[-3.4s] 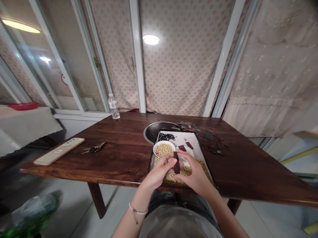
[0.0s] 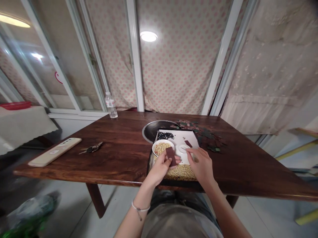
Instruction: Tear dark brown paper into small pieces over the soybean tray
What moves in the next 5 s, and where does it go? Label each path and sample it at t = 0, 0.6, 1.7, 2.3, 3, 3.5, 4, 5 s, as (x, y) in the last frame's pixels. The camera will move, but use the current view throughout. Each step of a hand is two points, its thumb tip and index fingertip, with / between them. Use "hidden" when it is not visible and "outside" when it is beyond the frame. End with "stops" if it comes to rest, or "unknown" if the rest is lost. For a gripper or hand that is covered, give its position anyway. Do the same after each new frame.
dark brown paper stack: (171, 157) (172, 154) (175, 159) (174, 160) (173, 164) (169, 162) (170, 165) (167, 159)
dark brown paper piece: (193, 156) (185, 169) hidden hidden hidden hidden hidden hidden
left hand: (177, 159)/(175, 152) (176, 163)/(177, 150) (181, 166)/(177, 153) (177, 162)/(177, 155) (175, 170)/(178, 161) (171, 165)/(172, 156) (172, 169)/(174, 160) (169, 161)/(169, 153)
right hand: (190, 154)/(185, 152) (177, 167)/(171, 164) (183, 164)/(180, 154) (183, 164)/(178, 156) (181, 168)/(175, 159) (181, 171)/(182, 177) (182, 173)/(180, 175) (184, 173)/(183, 175)

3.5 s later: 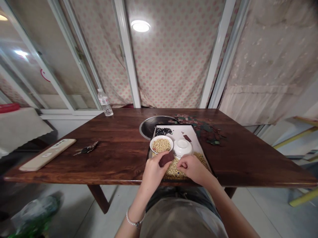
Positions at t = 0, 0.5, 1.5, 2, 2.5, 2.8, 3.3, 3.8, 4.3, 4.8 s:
dark brown paper stack: (167, 159) (168, 162) (165, 155) (166, 155) (166, 156) (165, 156) (163, 158) (161, 158) (162, 159) (154, 157)
left hand: (170, 162)/(170, 153) (170, 166)/(172, 156) (167, 158)/(167, 150) (168, 159)/(168, 150) (169, 160)/(169, 150) (168, 159)/(167, 150) (166, 159)/(167, 150) (165, 158)/(163, 149) (166, 160)/(166, 151) (160, 157)/(155, 149)
right hand: (180, 167)/(181, 173) (181, 169)/(179, 171) (183, 169)/(182, 171) (184, 170)/(183, 172) (185, 170)/(181, 171) (182, 170)/(179, 172) (167, 153)/(166, 156) (166, 152)/(165, 154) (168, 156)/(167, 157) (174, 142)/(173, 142)

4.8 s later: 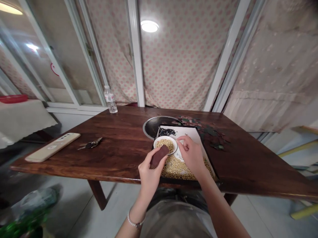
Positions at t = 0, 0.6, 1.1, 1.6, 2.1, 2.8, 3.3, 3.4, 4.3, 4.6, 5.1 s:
dark brown paper stack: (159, 157) (162, 156) (163, 156) (164, 156) (166, 158) (168, 159) (162, 144) (168, 142) (165, 135) (167, 138) (167, 140)
left hand: (165, 158)/(160, 149) (167, 157)/(163, 149) (168, 158)/(164, 149) (169, 158)/(165, 150) (169, 159)/(167, 151) (173, 162)/(171, 153) (168, 148)/(167, 140) (172, 145)/(173, 137) (169, 138)/(169, 131) (171, 142)/(171, 135) (172, 143)/(172, 137)
right hand: (179, 144)/(178, 143) (207, 156)/(198, 155) (204, 165)/(200, 170) (203, 175)/(193, 174) (186, 165)/(178, 165) (198, 172)/(194, 174) (191, 167)/(190, 170) (189, 162)/(188, 165) (189, 161)/(188, 163) (176, 140)/(176, 142) (174, 139)/(172, 140)

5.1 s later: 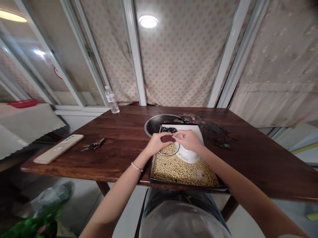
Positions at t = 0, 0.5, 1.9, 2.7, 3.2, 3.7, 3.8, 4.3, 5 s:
right hand: (175, 138)/(174, 139) (176, 139)/(175, 140) (182, 141)/(182, 143) (176, 140)/(175, 141) (175, 141)/(174, 143) (177, 141)/(177, 142) (177, 144)/(176, 142) (188, 163)/(186, 166) (178, 141)/(178, 142)

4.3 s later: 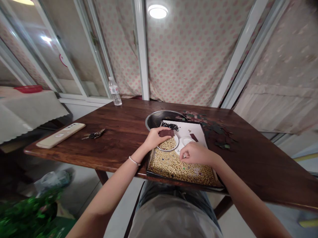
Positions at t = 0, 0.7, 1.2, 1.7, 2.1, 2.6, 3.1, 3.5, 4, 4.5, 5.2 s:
dark brown paper stack: (166, 133) (167, 136) (167, 137) (163, 129) (156, 124) (158, 126) (167, 135) (166, 138) (167, 135) (163, 129) (167, 134)
left hand: (171, 137)/(170, 130) (171, 140)/(172, 133) (172, 142)/(174, 134) (169, 133)/(168, 126) (161, 126)/(158, 120) (164, 129)/(162, 122) (172, 141)/(173, 133) (171, 143)/(173, 135) (171, 140)/(172, 134) (167, 132)/(166, 125) (171, 138)/(172, 131)
right hand: (185, 160)/(183, 163) (178, 137)/(178, 138) (175, 137)/(174, 138) (175, 139)/(174, 139) (178, 154)/(177, 154) (181, 155)/(179, 159) (176, 137)/(174, 138) (176, 140)/(173, 141) (177, 138)/(175, 140) (176, 151)/(177, 153) (177, 152)/(176, 153)

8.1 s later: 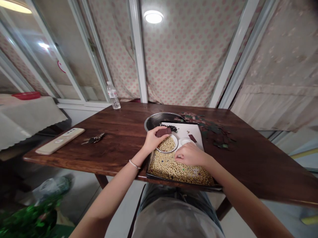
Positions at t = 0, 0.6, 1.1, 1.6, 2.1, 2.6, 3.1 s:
dark brown paper stack: (163, 132) (164, 133) (168, 139) (169, 139) (166, 135) stops
left hand: (169, 136)/(167, 129) (169, 136)/(168, 130) (173, 144)/(174, 137) (173, 145)/(175, 138) (170, 138)/(170, 131) unknown
right hand: (179, 157)/(182, 162) (178, 159)/(178, 162) (179, 142)/(178, 143) (177, 141)/(176, 142) (177, 144)/(176, 143) (176, 157)/(176, 159) (175, 158)/(176, 160)

